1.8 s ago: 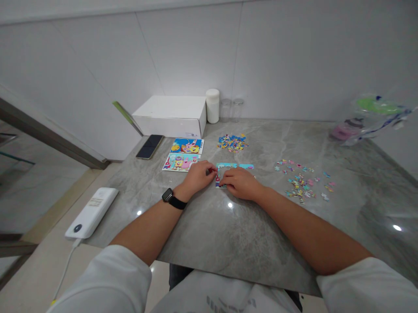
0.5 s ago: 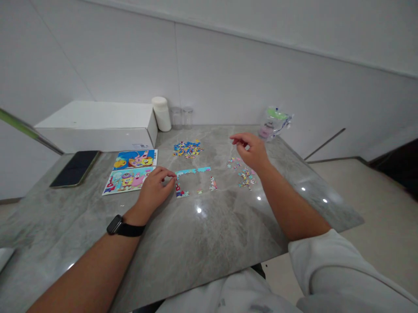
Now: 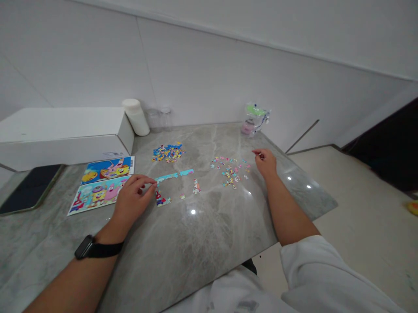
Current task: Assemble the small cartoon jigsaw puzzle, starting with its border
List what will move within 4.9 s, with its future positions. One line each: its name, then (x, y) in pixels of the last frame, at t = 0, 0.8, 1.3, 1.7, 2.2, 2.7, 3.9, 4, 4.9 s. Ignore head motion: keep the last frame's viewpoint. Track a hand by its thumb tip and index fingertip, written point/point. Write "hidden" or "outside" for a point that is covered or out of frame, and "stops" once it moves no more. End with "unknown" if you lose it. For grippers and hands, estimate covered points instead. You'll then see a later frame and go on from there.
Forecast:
left hand: (156, 184)/(156, 184) (158, 185)/(157, 186) (158, 186)/(157, 186) (159, 186)/(157, 186) (159, 186)/(157, 186) (159, 186)/(158, 186) (177, 186)/(178, 183) (192, 186)/(193, 180) (222, 181)/(222, 177)
right hand: (258, 157)/(252, 153) (244, 165)/(243, 165) (243, 165)/(242, 164) (252, 158)/(251, 160) (250, 163)/(248, 162) (251, 168)/(249, 167) (241, 173)/(237, 172) (239, 173)/(234, 172) (233, 173)/(228, 171)

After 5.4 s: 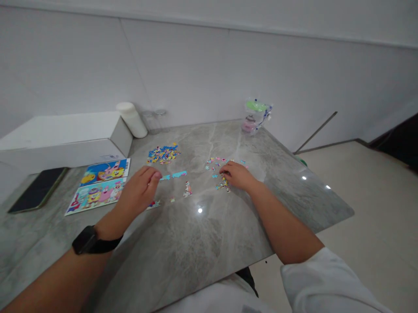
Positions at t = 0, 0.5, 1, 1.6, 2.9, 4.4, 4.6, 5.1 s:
small yellowish jigsaw piece: hidden (201, 168) (166, 186) (156, 193) (164, 194) (165, 201) stops
left hand: (159, 175)/(162, 181) (130, 179)/(137, 185) (153, 196)/(153, 190) (153, 197)/(154, 191) (146, 193)/(150, 187) (150, 202)/(162, 202) (155, 205)/(164, 202) (160, 208)/(165, 204)
right hand: (224, 174)/(220, 174) (201, 170)/(201, 169) (165, 187)/(167, 182) (169, 188)/(164, 187) (167, 195)/(163, 194) (173, 196)/(169, 194) (170, 201)/(170, 199) (172, 201)/(173, 198)

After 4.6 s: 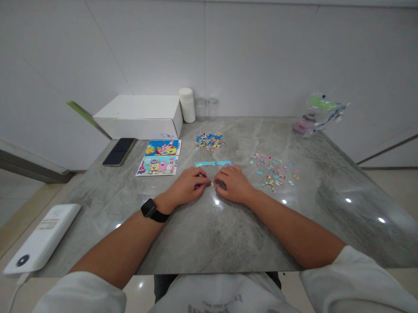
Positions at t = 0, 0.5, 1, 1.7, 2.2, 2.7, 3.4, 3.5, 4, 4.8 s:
small white multicolored jigsaw piece: hidden hidden hidden hidden hidden hidden hidden (267, 182) (255, 161) (207, 170)
left hand: (204, 185)/(212, 185) (208, 189)/(212, 187) (207, 188)/(212, 186) (198, 178)/(208, 176) (203, 177)/(208, 177) (204, 178)/(208, 178) (203, 178)/(209, 179) (202, 178)/(209, 178) (201, 178)/(209, 178) (208, 177)/(207, 178)
right hand: (216, 186)/(216, 184) (218, 186)/(218, 183) (234, 161)/(233, 166) (278, 150)/(275, 153) (277, 160)/(275, 165) (276, 170)/(270, 169) (269, 186)/(265, 185) (269, 186)/(267, 185) (256, 165)/(260, 165) (209, 172)/(209, 170)

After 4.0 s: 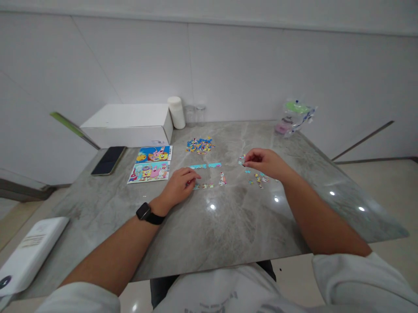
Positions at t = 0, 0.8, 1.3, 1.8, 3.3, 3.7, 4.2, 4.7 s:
small white multicolored jigsaw piece: (242, 161) (198, 172) (196, 172) (196, 172) (198, 185) stops
left hand: (193, 180)/(201, 180) (199, 179)/(199, 179) (195, 176)/(195, 180) (196, 176)/(195, 180) (196, 188)/(197, 187) stops
right hand: (242, 165)/(246, 164) (200, 174)/(200, 172) (197, 168)/(199, 169) (197, 172)/(200, 173) (200, 183)/(201, 185) (204, 183)/(204, 182) stops

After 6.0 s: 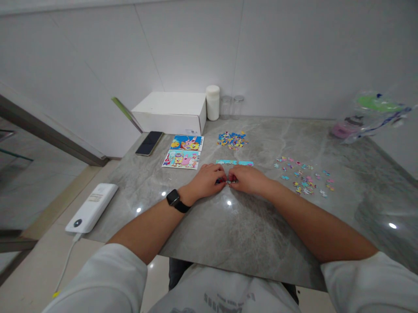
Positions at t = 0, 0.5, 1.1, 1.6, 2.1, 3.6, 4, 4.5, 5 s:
left hand: (225, 184)/(226, 182) (226, 184)/(227, 181) (225, 184)/(227, 184) (225, 184)/(226, 183) (224, 172)/(227, 172) stops
right hand: (230, 184)/(231, 182) (229, 184)/(231, 183) (235, 184)/(233, 184) (236, 183)/(233, 183) (285, 159)/(283, 162) (327, 178)/(318, 175) (316, 186)/(316, 186) (315, 190)/(311, 188) (318, 194)/(319, 194)

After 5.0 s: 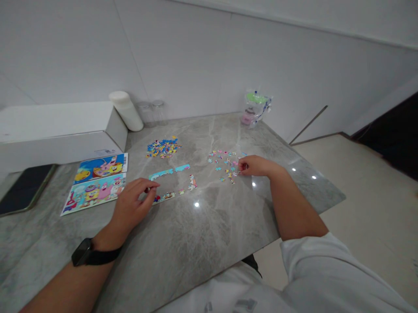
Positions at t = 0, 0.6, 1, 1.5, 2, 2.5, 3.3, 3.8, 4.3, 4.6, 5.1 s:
small pastel jigsaw piece: (240, 170) (175, 174) (154, 184) (156, 185) (155, 185) (156, 185) (184, 188) stops
left hand: (155, 189)/(158, 189) (157, 189)/(159, 188) (155, 187)/(155, 191) (154, 187)/(153, 191) (156, 189)/(156, 196) (158, 189)/(157, 195) (176, 208)/(180, 195) (178, 208)/(182, 196) stops
right hand: (242, 174)/(243, 173) (172, 176)/(181, 172) (151, 187)/(162, 186) (152, 190)/(163, 188) (154, 190)/(159, 182) (155, 187)/(157, 181) (188, 186)/(186, 188) (187, 186)/(185, 187) (188, 185)/(186, 186) stops

